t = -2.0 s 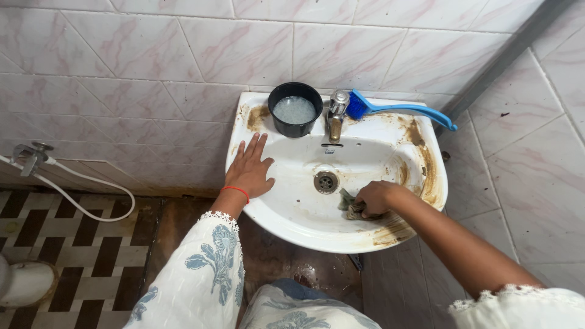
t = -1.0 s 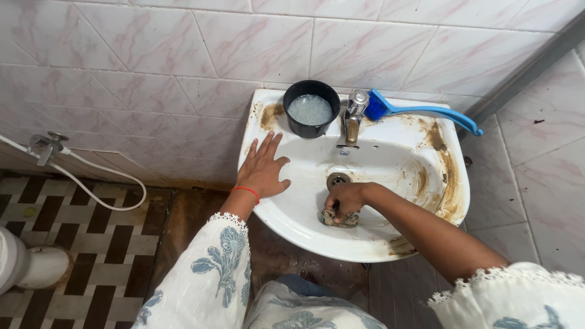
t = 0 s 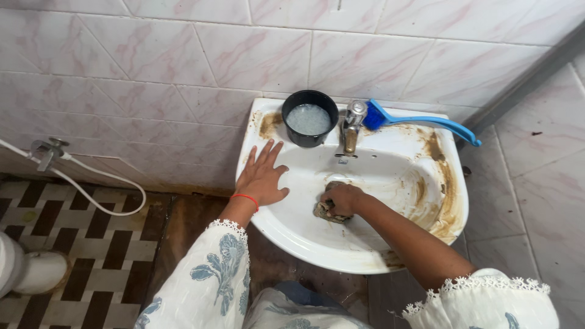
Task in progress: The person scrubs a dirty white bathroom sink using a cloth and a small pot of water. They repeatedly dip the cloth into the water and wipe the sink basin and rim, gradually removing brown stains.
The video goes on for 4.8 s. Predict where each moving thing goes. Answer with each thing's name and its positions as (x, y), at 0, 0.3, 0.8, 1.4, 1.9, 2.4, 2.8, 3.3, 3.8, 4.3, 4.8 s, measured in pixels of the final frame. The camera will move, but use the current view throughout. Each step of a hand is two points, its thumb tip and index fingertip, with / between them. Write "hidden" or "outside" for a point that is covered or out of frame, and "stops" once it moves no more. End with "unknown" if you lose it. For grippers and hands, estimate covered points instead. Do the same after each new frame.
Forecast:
dirty grey-green cloth: (329, 210) (349, 228) (324, 211) (299, 196) (334, 193) (342, 224) (317, 209) (336, 223) (325, 215) (335, 220) (368, 234)
right hand: (330, 217)/(323, 204) (353, 237)/(340, 227) (329, 214)/(323, 202) (299, 201)/(294, 189) (342, 193)/(336, 186) (337, 220)/(329, 216) (321, 208)/(316, 204) (344, 219)/(330, 222) (331, 212)/(322, 210) (338, 215)/(326, 214) (367, 239)/(357, 234)

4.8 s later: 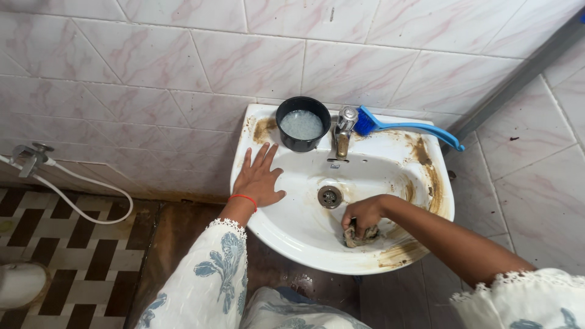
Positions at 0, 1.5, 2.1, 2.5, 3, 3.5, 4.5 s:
dirty grey-green cloth: (359, 235) (304, 230) (315, 219) (315, 210) stops
left hand: (283, 194)/(280, 171) (283, 194)/(280, 171) (270, 173)/(269, 137) (270, 171)/(271, 136) (273, 171)/(272, 134) (275, 168)/(272, 130) (283, 163)/(276, 130)
right hand: (358, 240)/(348, 236) (298, 230)/(296, 223) (313, 219)/(306, 206) (312, 179)/(324, 143) (311, 153)/(311, 131) (314, 147)/(315, 144) (275, 118)/(273, 117)

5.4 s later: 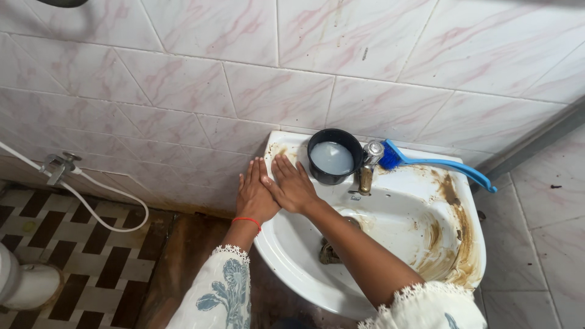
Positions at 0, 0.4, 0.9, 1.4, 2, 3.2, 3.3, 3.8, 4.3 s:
dirty grey-green cloth: (329, 253) (329, 253) (329, 253) (329, 253) (294, 245) (259, 206) (257, 216) (257, 237) (281, 189)
left hand: (286, 193)/(260, 156) (286, 201)/(263, 160) (290, 201)/(262, 158) (287, 198)/(269, 160) (280, 179)/(273, 162) (267, 165)/(273, 168) (269, 171)/(262, 171) (214, 172)/(248, 166) (208, 168)/(236, 161)
right hand: (264, 180)/(276, 159) (264, 179)/(275, 159) (257, 164)/(267, 145) (303, 220)/(298, 208) (292, 250)/(294, 233) (259, 217)/(245, 213) (264, 226)/(248, 225) (264, 246)/(252, 247) (250, 200)/(246, 201)

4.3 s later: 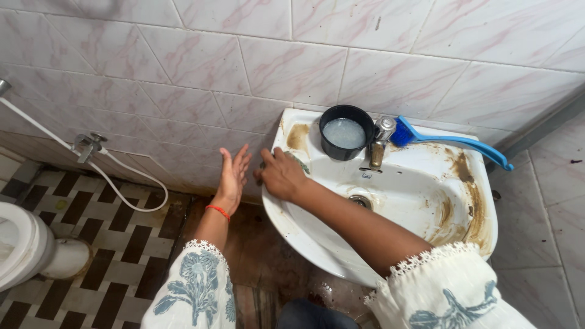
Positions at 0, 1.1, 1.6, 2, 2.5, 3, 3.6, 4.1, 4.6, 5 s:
dirty grey-green cloth: (291, 166) (298, 232) (321, 248) (344, 255) (305, 242) (329, 255) (383, 222) (378, 170) (379, 166) (374, 189)
left hand: (220, 149)/(247, 144) (309, 188)/(300, 159) (301, 195)/(300, 159) (305, 199)/(297, 158) (303, 198)/(303, 158) (300, 199)/(303, 156) (302, 203)/(306, 161) (304, 201)/(306, 159) (304, 198)/(306, 154) (306, 193)/(306, 153)
right hand: (261, 181)/(257, 181) (305, 240)/(286, 244) (326, 258)/(311, 262) (354, 272)/(338, 274) (297, 248)/(284, 244) (330, 263)/(316, 264) (380, 220)/(368, 216) (377, 166)/(369, 156) (381, 161)/(372, 154) (377, 186)/(361, 177)

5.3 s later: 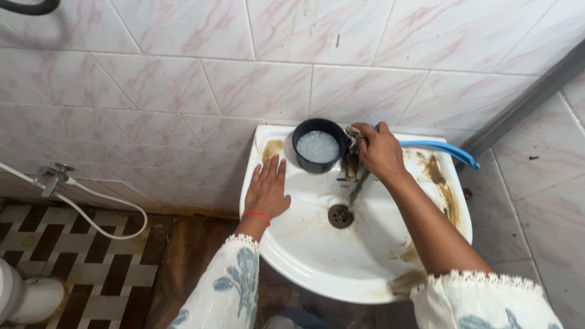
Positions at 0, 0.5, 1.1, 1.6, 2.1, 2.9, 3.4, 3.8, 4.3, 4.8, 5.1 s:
dirty grey-green cloth: (355, 143) (356, 141) (358, 138) (350, 167) (383, 215) (377, 217) (376, 203) (383, 207) (350, 193) (354, 205) (348, 241)
left hand: (287, 197)/(282, 159) (286, 198)/(282, 160) (286, 198)/(283, 158) (286, 198)/(283, 158) (287, 198)/(284, 158) (311, 200)/(304, 171) (334, 200)/(331, 195) (369, 223)/(371, 195) (339, 192)/(341, 185) (335, 202)/(329, 185) (295, 221)/(291, 191)
right hand: (362, 138)/(357, 126) (359, 128)/(356, 121) (356, 130)/(360, 124) (353, 154)/(360, 155) (389, 215)/(382, 207) (384, 201)/(380, 213) (420, 185)/(412, 188) (397, 184)/(392, 190) (381, 210)/(387, 204) (364, 225)/(359, 221) (358, 245)/(358, 219)

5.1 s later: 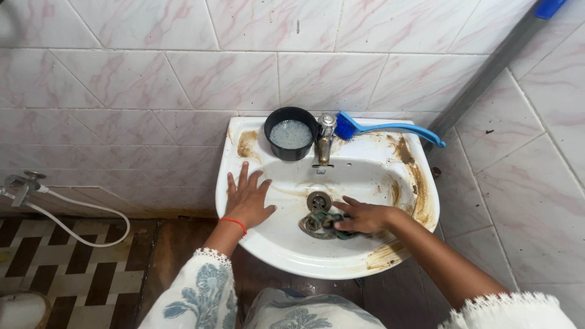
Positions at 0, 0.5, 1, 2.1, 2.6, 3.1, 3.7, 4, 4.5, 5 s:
dirty grey-green cloth: (327, 225) (281, 226) (318, 230) (303, 227) (343, 235) (281, 237) (294, 247) (299, 251) (289, 248) (350, 242)
left hand: (273, 211)/(267, 181) (280, 199)/(270, 177) (273, 204)/(266, 182) (270, 204)/(265, 182) (271, 203)/(267, 182) (270, 202)/(266, 183) (277, 200)/(274, 181) (275, 203)/(272, 183) (268, 203)/(270, 184) (269, 204)/(271, 183)
right hand: (337, 228)/(336, 203) (282, 236)/(281, 221) (304, 239)/(306, 225) (295, 238)/(289, 225) (339, 242)/(336, 239) (275, 242)/(267, 240) (289, 264)/(283, 258) (301, 268)/(291, 262) (287, 266)/(280, 256) (362, 265)/(349, 262)

